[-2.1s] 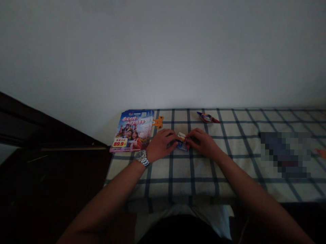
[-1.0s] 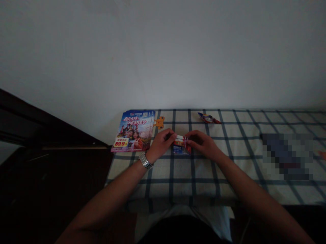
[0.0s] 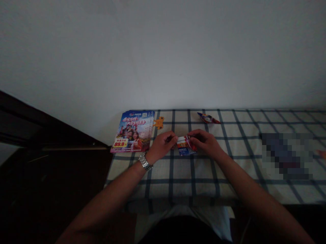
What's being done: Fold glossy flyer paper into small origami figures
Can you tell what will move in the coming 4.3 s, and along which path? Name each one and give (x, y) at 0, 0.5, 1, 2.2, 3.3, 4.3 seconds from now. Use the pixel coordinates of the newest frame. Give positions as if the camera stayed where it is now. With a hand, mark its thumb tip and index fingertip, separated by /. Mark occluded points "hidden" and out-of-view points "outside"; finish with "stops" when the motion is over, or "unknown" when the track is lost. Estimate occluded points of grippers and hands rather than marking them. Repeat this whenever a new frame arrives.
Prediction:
left hand: (179, 138)/(176, 143) (182, 141)/(180, 144) (182, 141)/(180, 144) (179, 137)/(178, 140) (180, 141)/(181, 138) (178, 140)/(177, 138)
right hand: (190, 140)/(189, 136) (189, 142)/(187, 138) (188, 141)/(187, 140) (190, 140)/(187, 138) (190, 142)/(187, 138) (186, 145)/(183, 135)

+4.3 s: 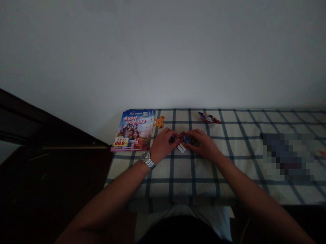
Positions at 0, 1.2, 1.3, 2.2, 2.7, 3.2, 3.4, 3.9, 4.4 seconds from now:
left hand: (179, 140)/(178, 137) (179, 140)/(181, 133) (179, 140)/(181, 133) (178, 140)/(181, 134) (179, 140)/(181, 134) (182, 142)/(183, 137) (183, 143)/(183, 138) (186, 153)/(184, 137) (183, 148)/(184, 137)
right hand: (186, 144)/(184, 134) (187, 142)/(182, 134) (187, 142)/(182, 134) (185, 143)/(180, 137) (185, 144)/(180, 139) (190, 139)/(185, 134) (190, 140)/(184, 136) (189, 140)/(183, 137) (187, 145)/(184, 135)

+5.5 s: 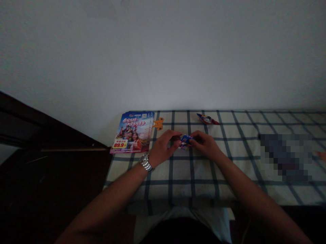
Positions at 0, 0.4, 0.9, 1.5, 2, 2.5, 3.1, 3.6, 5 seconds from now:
right hand: (190, 141)/(190, 140) (191, 139)/(188, 137) (189, 140)/(189, 132) (187, 143)/(186, 137) (187, 143)/(185, 138) (184, 146)/(182, 140) (186, 145)/(180, 139) (186, 146)/(180, 140) (187, 143)/(183, 139)

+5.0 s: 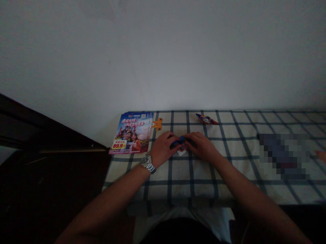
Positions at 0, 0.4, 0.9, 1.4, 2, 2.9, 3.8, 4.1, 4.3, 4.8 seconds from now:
left hand: (181, 146)/(180, 141) (182, 145)/(181, 141) (184, 150)/(179, 139) (184, 149)/(182, 138) (182, 145)/(183, 138) (177, 139)/(176, 138) (177, 139)/(176, 141) (179, 141)/(178, 142) stops
right hand: (186, 143)/(183, 139) (186, 144)/(181, 140) (185, 144)/(181, 140) (187, 141)/(184, 139) (188, 139)/(188, 137) (189, 138)/(190, 138) (188, 140)/(188, 141) (188, 141)/(187, 142) stops

